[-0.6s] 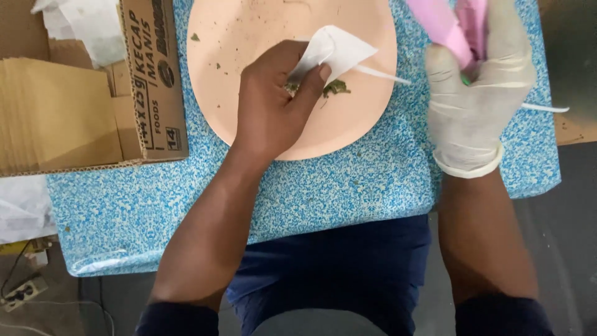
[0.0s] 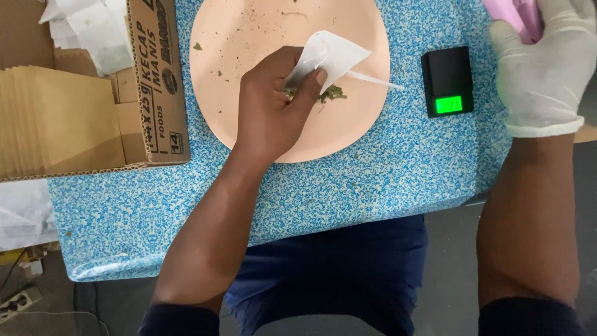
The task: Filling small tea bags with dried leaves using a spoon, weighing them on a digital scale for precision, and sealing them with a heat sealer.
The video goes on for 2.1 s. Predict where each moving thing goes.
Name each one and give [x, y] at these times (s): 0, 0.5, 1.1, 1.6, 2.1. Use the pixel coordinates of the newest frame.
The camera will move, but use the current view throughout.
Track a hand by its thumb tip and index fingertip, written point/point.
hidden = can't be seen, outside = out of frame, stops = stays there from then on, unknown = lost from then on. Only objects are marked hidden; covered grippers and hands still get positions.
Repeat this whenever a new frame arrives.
pink heat sealer: [515, 14] [483, 18] [478, 37] stops
small white tea bag: [328, 56] [329, 54] [325, 57] [282, 134] [270, 161]
left hand: [319, 72]/[318, 69] [318, 70]/[316, 66] [320, 76]/[320, 69] [211, 41]/[241, 20] [207, 41]/[234, 19]
right hand: [497, 24]/outside [497, 21]/[516, 0] [351, 58]/[359, 22] [297, 114]/[290, 108] [285, 139]/[274, 134]

